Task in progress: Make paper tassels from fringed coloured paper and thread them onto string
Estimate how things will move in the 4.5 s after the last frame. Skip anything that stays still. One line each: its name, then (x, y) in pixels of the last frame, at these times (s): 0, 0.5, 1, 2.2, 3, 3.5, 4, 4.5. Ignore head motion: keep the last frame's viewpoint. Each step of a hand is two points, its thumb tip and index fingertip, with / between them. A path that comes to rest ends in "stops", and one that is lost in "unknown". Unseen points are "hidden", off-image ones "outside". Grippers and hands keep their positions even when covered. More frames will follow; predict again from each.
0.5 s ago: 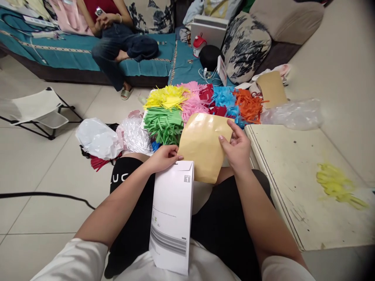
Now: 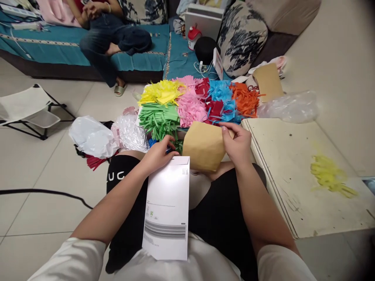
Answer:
white cardboard garland package: (168, 208) (175, 208) (175, 207) (174, 212) stops
tan glossy sticker sheet: (204, 146) (192, 153) (197, 169) (196, 173) (198, 173) (185, 153) stops
left hand: (178, 154)/(175, 147) (186, 153)/(187, 139) (184, 151)/(185, 145) (185, 148)/(180, 150) (184, 148)/(178, 148) (183, 148)/(176, 151) (185, 149)/(176, 152) (183, 151)/(177, 155)
right hand: (222, 127)/(219, 124) (189, 144)/(190, 140) (190, 145)/(190, 141) (183, 150)/(181, 146) (183, 152)/(179, 151) (182, 152)/(179, 154) (183, 152)/(180, 154) (188, 150)/(186, 154)

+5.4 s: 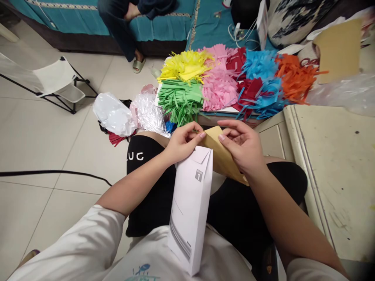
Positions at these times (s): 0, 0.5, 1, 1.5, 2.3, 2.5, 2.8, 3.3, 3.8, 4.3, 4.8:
tan glossy sticker sheet: (223, 156) (218, 163) (217, 172) (218, 172) (215, 131) (226, 127) (215, 136) (225, 133) (216, 138) stops
left hand: (210, 134)/(199, 138) (207, 134)/(194, 144) (205, 135)/(192, 144) (206, 136)/(193, 144) (215, 142)/(210, 137) (213, 141)/(213, 137) (215, 144)/(215, 138) (213, 143)/(214, 140) (212, 142)/(213, 142) stops
right hand: (216, 135)/(215, 125) (217, 136)/(219, 127) (219, 138)/(222, 126) (214, 137)/(216, 132) (208, 136)/(215, 141) (211, 136)/(215, 141) (211, 134)/(214, 141) (211, 136)/(216, 145) (207, 138)/(216, 145) stops

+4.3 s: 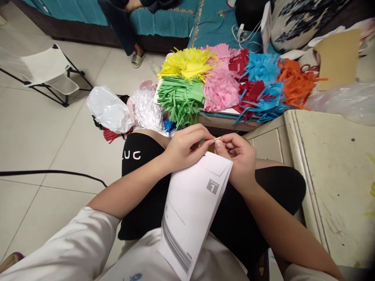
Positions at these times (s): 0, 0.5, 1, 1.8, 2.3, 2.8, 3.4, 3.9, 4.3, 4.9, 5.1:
white cardboard garland package: (193, 211) (194, 211) (192, 211) (192, 214) (189, 211) (190, 208) (194, 201) (193, 203) (193, 200) (188, 191) (185, 189)
tan glossy sticker sheet: (218, 140) (219, 141) (235, 132) (226, 128) (233, 137) (250, 131) (224, 147) (222, 166) (219, 182) stops
left hand: (214, 143)/(215, 144) (215, 144)/(216, 146) (213, 142)/(213, 145) (211, 144)/(208, 146) (204, 138)/(199, 140) (207, 137)/(201, 139) (207, 137)/(204, 138) (208, 142)/(207, 142) (210, 144)/(212, 145) (198, 144)/(195, 146) (191, 151)/(195, 147)
right hand: (208, 140)/(216, 146) (209, 141)/(218, 148) (215, 144)/(216, 148) (214, 145)/(216, 151) (255, 130)/(256, 136) (250, 138)/(254, 146) (224, 140)/(232, 150) (227, 128)/(214, 141) (217, 145)/(223, 151) (200, 156)/(204, 155) (199, 157)/(203, 157)

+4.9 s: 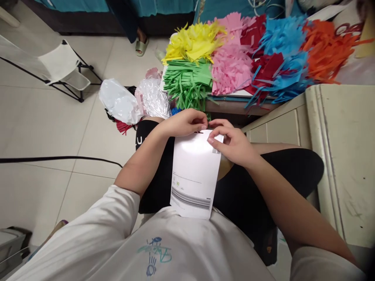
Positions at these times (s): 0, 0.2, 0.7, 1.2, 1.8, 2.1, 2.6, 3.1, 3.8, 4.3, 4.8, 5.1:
left hand: (205, 129)/(201, 131) (198, 135)/(201, 132) (201, 144)/(215, 132) (197, 156)/(210, 140) (200, 153)/(203, 139) (203, 152)/(206, 140) (203, 140)/(207, 138) stops
right hand: (206, 140)/(211, 139) (206, 141)/(210, 142) (210, 146)/(212, 148) (209, 141)/(218, 131) (209, 147)/(209, 137) (211, 139)/(216, 133) (209, 139)/(217, 130) (206, 146)/(208, 149) (207, 144)/(207, 149) stops

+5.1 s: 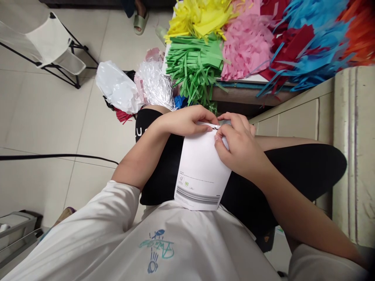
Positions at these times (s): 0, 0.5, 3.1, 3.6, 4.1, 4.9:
white cardboard garland package: (203, 168) (205, 167) (154, 172) (152, 174) (164, 191) (195, 182)
tan glossy sticker sheet: (237, 160) (237, 160) (297, 116) (244, 108) (245, 133) (238, 119)
left hand: (210, 132)/(219, 131) (211, 131)/(216, 131) (209, 93)/(208, 97) (230, 118)/(219, 128) (232, 123)/(215, 130) (228, 115)/(235, 106)
right hand: (218, 137)/(214, 140) (219, 131)/(232, 129) (361, 97)/(357, 98) (283, 109)/(279, 112) (252, 113)/(247, 95) (238, 111)/(237, 106)

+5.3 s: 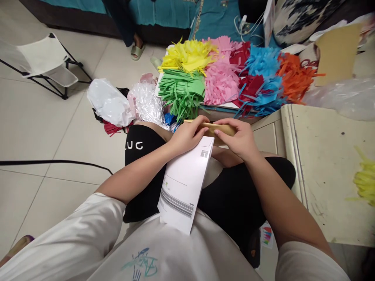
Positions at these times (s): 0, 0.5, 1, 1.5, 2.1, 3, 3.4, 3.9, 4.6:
white cardboard garland package: (185, 182) (182, 173) (209, 105) (204, 121) (201, 128) (210, 122) (203, 127) (198, 127) (204, 150)
tan glossy sticker sheet: (216, 130) (218, 141) (219, 160) (215, 165) (217, 164) (224, 158) (218, 166) (231, 137) (234, 147)
left hand: (206, 128)/(208, 124) (198, 112)/(194, 118) unknown
right hand: (215, 130)/(213, 125) (217, 133)/(211, 117) (218, 133)/(213, 130) (207, 140)/(206, 136) (208, 140)/(214, 143) (216, 135)/(219, 136) (209, 141)/(206, 135) (239, 119)/(234, 114) (218, 133)/(217, 126)

